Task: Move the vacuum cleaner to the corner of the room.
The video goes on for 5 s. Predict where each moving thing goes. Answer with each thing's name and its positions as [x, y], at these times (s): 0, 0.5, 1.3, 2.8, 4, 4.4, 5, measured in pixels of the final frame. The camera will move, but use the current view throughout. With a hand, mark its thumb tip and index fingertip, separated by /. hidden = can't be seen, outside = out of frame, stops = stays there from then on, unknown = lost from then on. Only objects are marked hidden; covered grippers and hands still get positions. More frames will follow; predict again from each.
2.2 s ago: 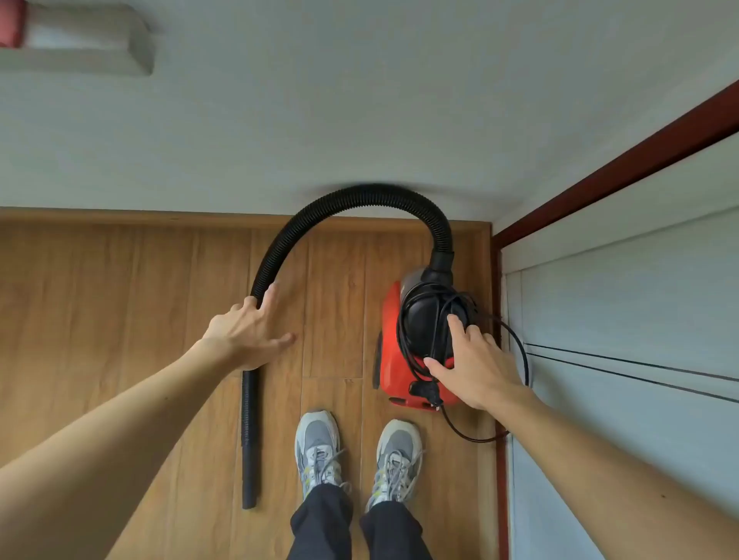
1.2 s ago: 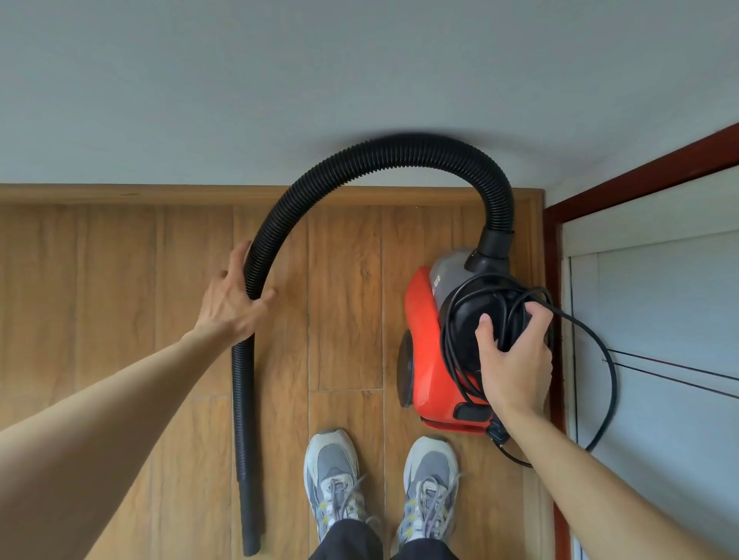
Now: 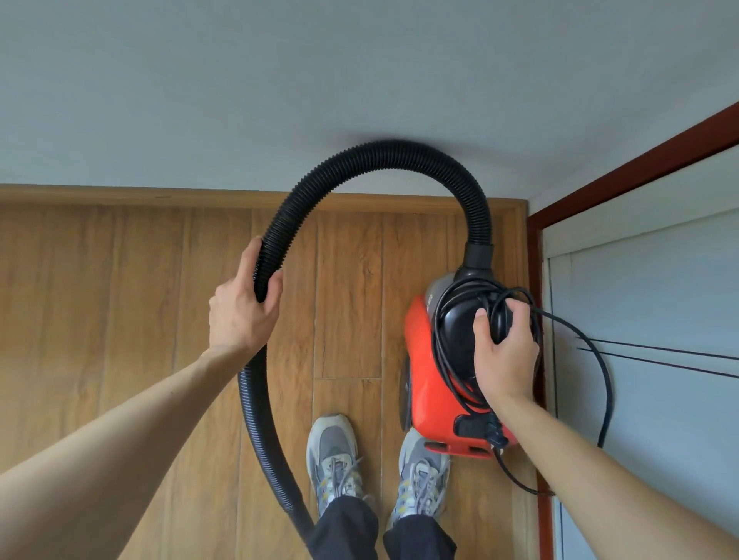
red and black vacuum cleaner with hose: [468, 364] [472, 382] [537, 544] hidden hidden hidden hidden
black power plug with cord: [494, 433] [519, 484] hidden hidden hidden hidden hidden
left hand: [276, 270]/[258, 236] [200, 278]/[174, 241] outside unknown
right hand: [485, 308]/[499, 299] [488, 303]/[508, 287] [495, 370]/[511, 329] unknown

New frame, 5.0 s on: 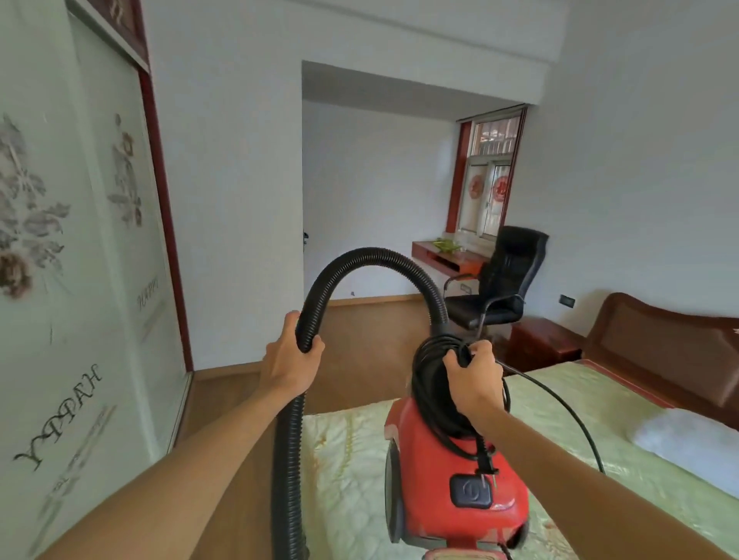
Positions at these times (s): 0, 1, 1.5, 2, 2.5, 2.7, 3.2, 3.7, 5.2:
red and black vacuum cleaner with hose: [453, 450] [309, 336] [301, 301] [293, 283] [284, 264] [288, 260] [304, 252] [325, 243] [381, 236]
black power plug with cord: [485, 463] [325, 339] [312, 307] [302, 285] [293, 267] [296, 263] [310, 255] [330, 244] [384, 237]
left hand: [321, 335]/[305, 314] [210, 277]/[199, 263] [223, 256]/[215, 247] [225, 243]/[218, 236] [231, 229]/[226, 223] [238, 228]/[235, 222] [263, 225]/[260, 220] [290, 220]/[287, 215] [356, 219]/[354, 215]
right hand: [450, 351]/[465, 353] [309, 277]/[318, 278] [299, 262]/[307, 263] [291, 248]/[297, 247] [287, 236]/[291, 235] [291, 233]/[295, 233] [307, 229]/[311, 229] [327, 221]/[331, 222] [382, 220]/[386, 221]

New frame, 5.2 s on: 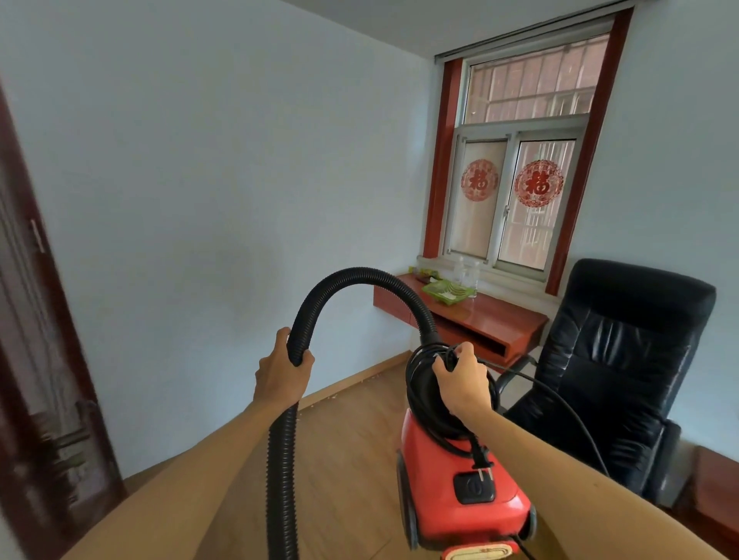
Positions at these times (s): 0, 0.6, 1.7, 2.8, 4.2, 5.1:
red and black vacuum cleaner with hose: [462, 453] [431, 361] [376, 334] [368, 390] [354, 449] [353, 454]
black power plug with cord: [480, 458] [445, 354] [387, 326] [380, 392] [367, 452] [368, 459]
left hand: [308, 351]/[293, 331] [312, 312]/[300, 300] [296, 306]/[288, 299] [298, 372]/[291, 367] [305, 440]/[296, 437] [305, 440]/[297, 438]
right hand: [437, 356]/[452, 356] [409, 302]/[419, 302] [362, 303]/[367, 303] [356, 373]/[359, 372] [348, 430]/[350, 430] [351, 438]/[353, 437]

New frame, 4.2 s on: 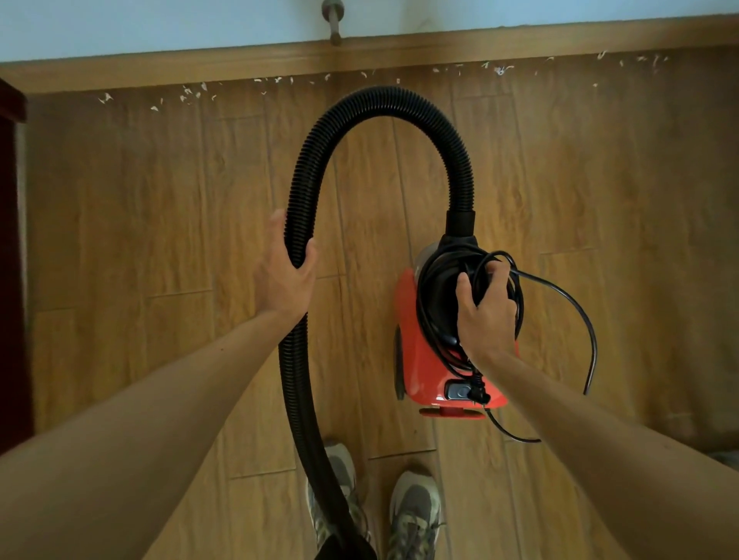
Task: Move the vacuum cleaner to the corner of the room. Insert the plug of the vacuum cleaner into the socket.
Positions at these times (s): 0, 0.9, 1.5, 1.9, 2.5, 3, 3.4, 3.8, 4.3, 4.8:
left hand: [309, 235]/[288, 208] [317, 227]/[298, 203] [313, 253]/[277, 221] [372, 117]/[286, 3] unknown
right hand: [465, 273]/[474, 269] [463, 283]/[472, 275] [448, 306]/[482, 268] [501, 160]/[550, 81] unknown

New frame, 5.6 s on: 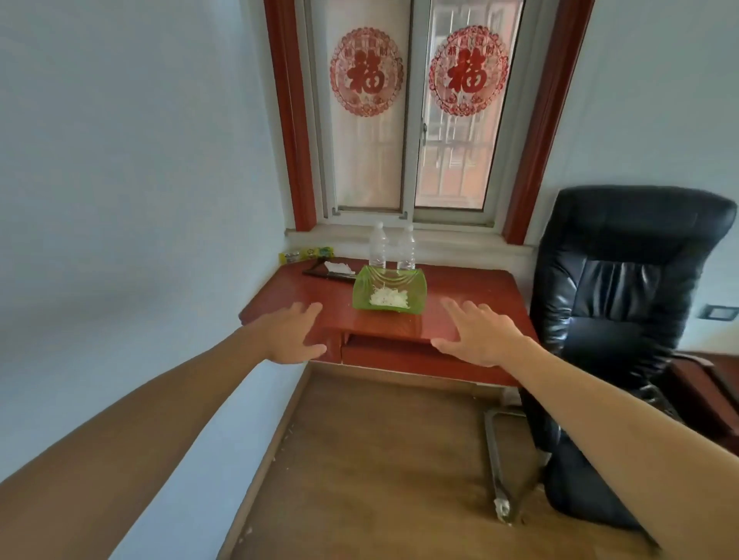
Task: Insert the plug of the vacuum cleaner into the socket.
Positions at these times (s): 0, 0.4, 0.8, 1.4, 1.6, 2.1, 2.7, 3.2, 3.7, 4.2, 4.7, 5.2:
black power plug with cord: outside outside outside outside outside outside outside outside [520, 475] [619, 350] outside outside
left hand: [326, 344]/[319, 299] [369, 429]/[367, 394] [384, 533]/[379, 500] outside outside outside outside outside [453, 523]/[459, 520] [554, 427]/[558, 420] [730, 359]/[734, 353] outside
right hand: [432, 338]/[444, 296] [446, 432]/[463, 397] [448, 545]/[462, 515] outside outside outside outside outside [515, 477]/[509, 485] [612, 355]/[609, 359] outside outside

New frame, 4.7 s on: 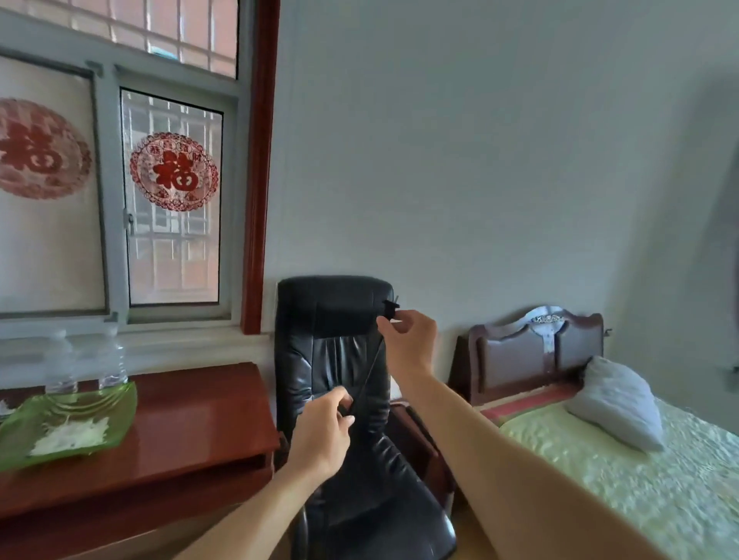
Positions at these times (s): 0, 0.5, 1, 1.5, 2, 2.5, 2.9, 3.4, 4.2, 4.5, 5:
black power plug with cord: [389, 309] [518, 257] [593, 267] [575, 273] [536, 267] [542, 266] [545, 273] [501, 290] [444, 329] [431, 344] [421, 358]
left hand: [350, 412]/[351, 406] [476, 353]/[475, 346] [556, 361]/[558, 354] [555, 354]/[556, 347] [522, 326]/[522, 322] [531, 316]/[531, 313] [539, 317]/[537, 314] [506, 326]/[505, 323] [455, 359]/[453, 354] [443, 371]/[441, 367] [436, 382]/[433, 379]
right hand: [380, 317]/[383, 322] [508, 267]/[506, 267] [584, 278]/[580, 278] [565, 280]/[565, 281] [531, 274]/[530, 275] [538, 273]/[537, 273] [541, 278]/[539, 279] [498, 295]/[498, 294] [443, 336]/[441, 336] [429, 352]/[428, 352] [420, 364]/[419, 365]

